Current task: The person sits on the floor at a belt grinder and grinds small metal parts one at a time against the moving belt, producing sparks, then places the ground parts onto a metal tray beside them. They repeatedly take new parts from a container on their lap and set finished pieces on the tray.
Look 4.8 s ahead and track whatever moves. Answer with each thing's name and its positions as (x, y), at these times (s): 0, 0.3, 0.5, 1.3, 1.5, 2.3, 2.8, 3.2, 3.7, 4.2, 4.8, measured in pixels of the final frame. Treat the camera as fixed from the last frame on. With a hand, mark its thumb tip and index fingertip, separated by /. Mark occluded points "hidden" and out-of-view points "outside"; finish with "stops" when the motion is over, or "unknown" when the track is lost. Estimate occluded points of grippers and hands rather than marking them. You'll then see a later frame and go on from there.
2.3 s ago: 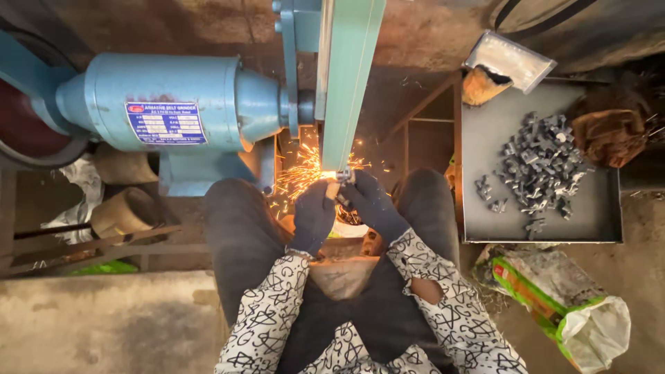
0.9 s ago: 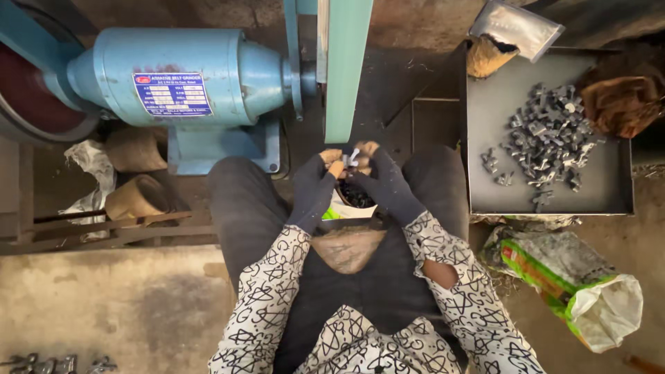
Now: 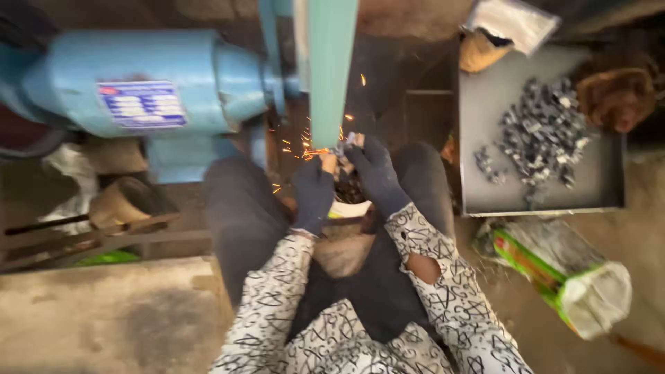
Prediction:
small metal part: (483, 161) (451, 163) (428, 165) (327, 172) (325, 159) (338, 153) (335, 169) (328, 154) (343, 158) (338, 171) (341, 151)
left hand: (332, 159)/(334, 161) (354, 205)/(347, 203) (356, 200)/(354, 194) (315, 160)/(321, 158) (318, 162)/(324, 161) (327, 163)/(328, 164) (330, 170)/(333, 159) (319, 158)/(319, 153) (333, 168)/(332, 158) (328, 172)/(326, 160) (330, 161)/(334, 160)
right hand: (350, 148)/(348, 146) (466, 152)/(483, 139) (462, 150)/(469, 139) (326, 178)/(321, 181) (329, 170)/(327, 172) (339, 164)/(338, 165) (336, 178)/(332, 169) (335, 160)/(332, 158) (352, 164)/(349, 154) (342, 172)/(337, 170) (347, 151)/(345, 151)

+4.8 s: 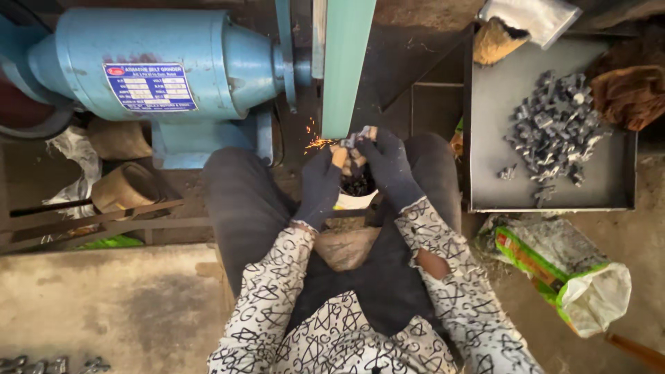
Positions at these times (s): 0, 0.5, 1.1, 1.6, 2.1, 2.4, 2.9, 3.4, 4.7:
small metal part: hidden hidden (354, 158) (335, 164) (336, 147) (337, 149) (344, 142) (336, 149) (339, 138)
left hand: (338, 151)/(341, 150) (365, 205)/(355, 200) (345, 160)/(353, 162) (330, 155)/(336, 148) (324, 151)/(328, 150) (326, 154)/(328, 148) (329, 158)/(327, 150) (331, 151)/(338, 145) (332, 145)/(333, 142)
right hand: (356, 142)/(353, 142) (503, 110)/(522, 92) (365, 164)/(366, 152) (323, 186)/(324, 191) (334, 161)/(336, 167) (335, 161)/(336, 166) (344, 152)/(343, 149) (342, 159)/(335, 160) (345, 143)/(343, 142)

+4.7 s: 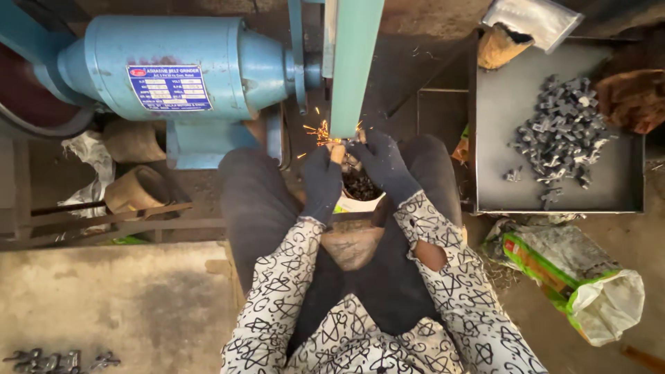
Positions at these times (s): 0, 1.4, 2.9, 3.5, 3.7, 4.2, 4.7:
small metal part: hidden (332, 169) (347, 150) (351, 145) (352, 144) (346, 149) (358, 147)
right hand: (353, 146)/(351, 145) (352, 174)/(360, 167) (345, 160)/(343, 160) (353, 152)/(351, 149) (354, 154)/(352, 148) (351, 156)/(347, 160) (366, 152)/(363, 151)

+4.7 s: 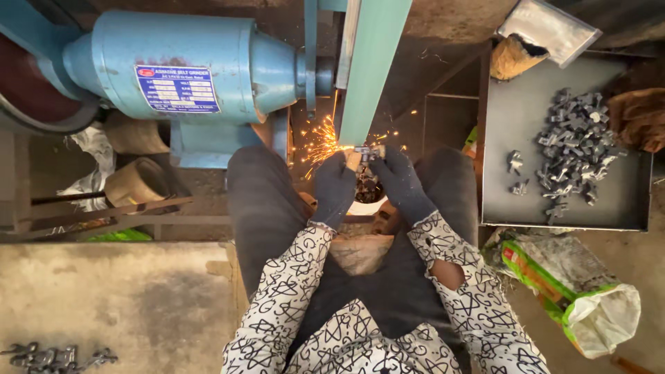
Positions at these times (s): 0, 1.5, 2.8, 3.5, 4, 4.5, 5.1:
small metal part: hidden hidden (346, 168) (354, 157) (357, 156) (363, 150) (355, 157)
left hand: (353, 160)/(352, 155) (358, 173)/(363, 171) (338, 157)/(345, 151) (342, 158)/(345, 154) (345, 163)/(349, 155) (350, 163)/(349, 161) (345, 157)/(351, 150)
right hand: (373, 159)/(369, 158) (401, 164)/(401, 154) (345, 178)/(341, 185) (350, 170)/(349, 174) (355, 168)/(351, 166) (363, 161)/(359, 157) (361, 167)/(353, 166)

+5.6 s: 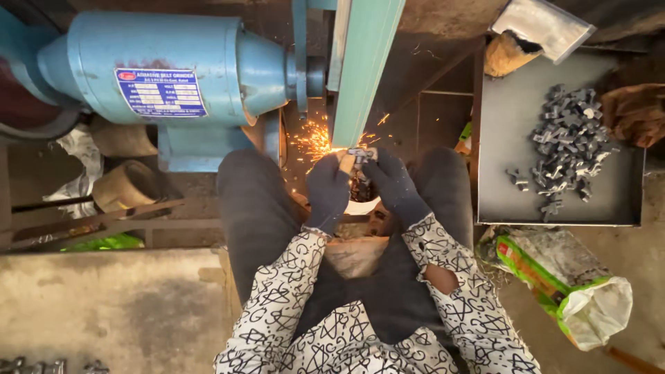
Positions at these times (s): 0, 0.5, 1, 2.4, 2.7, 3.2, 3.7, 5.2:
small metal part: (361, 155) (353, 168) (349, 151) hidden hidden hidden hidden hidden
small metal part: hidden hidden hidden (334, 196) (332, 176) (348, 180) (345, 156) (348, 157)
left hand: (345, 161)/(345, 155) (341, 168)/(342, 163) (339, 155)/(337, 153) (328, 167)/(344, 170) (319, 159)/(328, 152) (340, 172)/(345, 167) (336, 159)/(342, 157) (338, 157)/(345, 152)
right hand: (365, 165)/(358, 157) (362, 180)/(362, 163) (355, 154)/(356, 155) (361, 213)/(364, 186) (333, 195)/(341, 191) (338, 191)/(333, 195) (342, 168)/(342, 176) (354, 165)/(347, 166)

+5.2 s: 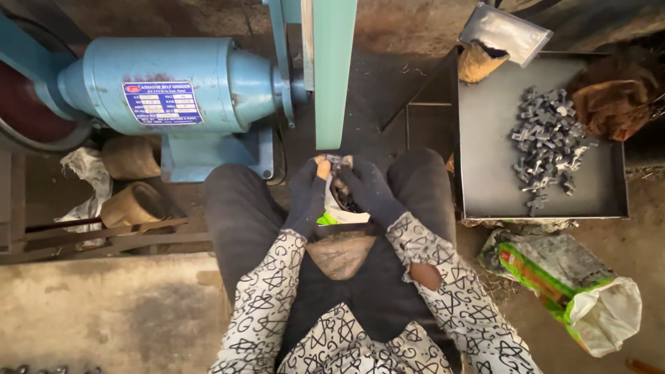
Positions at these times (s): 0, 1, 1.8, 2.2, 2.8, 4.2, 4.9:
small metal part: (335, 161) (347, 170) (345, 157) (354, 163) hidden hidden hidden
brown cloth rag: (610, 108) (610, 108) (610, 108) (610, 108) (610, 108) (643, 99) (618, 109)
left hand: (325, 161)/(332, 157) (336, 172)/(339, 164) (333, 167)/(334, 165) (345, 176)/(346, 178) (349, 210)/(340, 204) (338, 212)/(327, 204) (350, 212)/(342, 203)
right hand: (340, 168)/(334, 170) (354, 175)/(350, 159) (349, 162)/(348, 162) (386, 167)/(396, 155) (572, 146)/(597, 147) (565, 93)/(586, 82) (473, 144)/(481, 131)

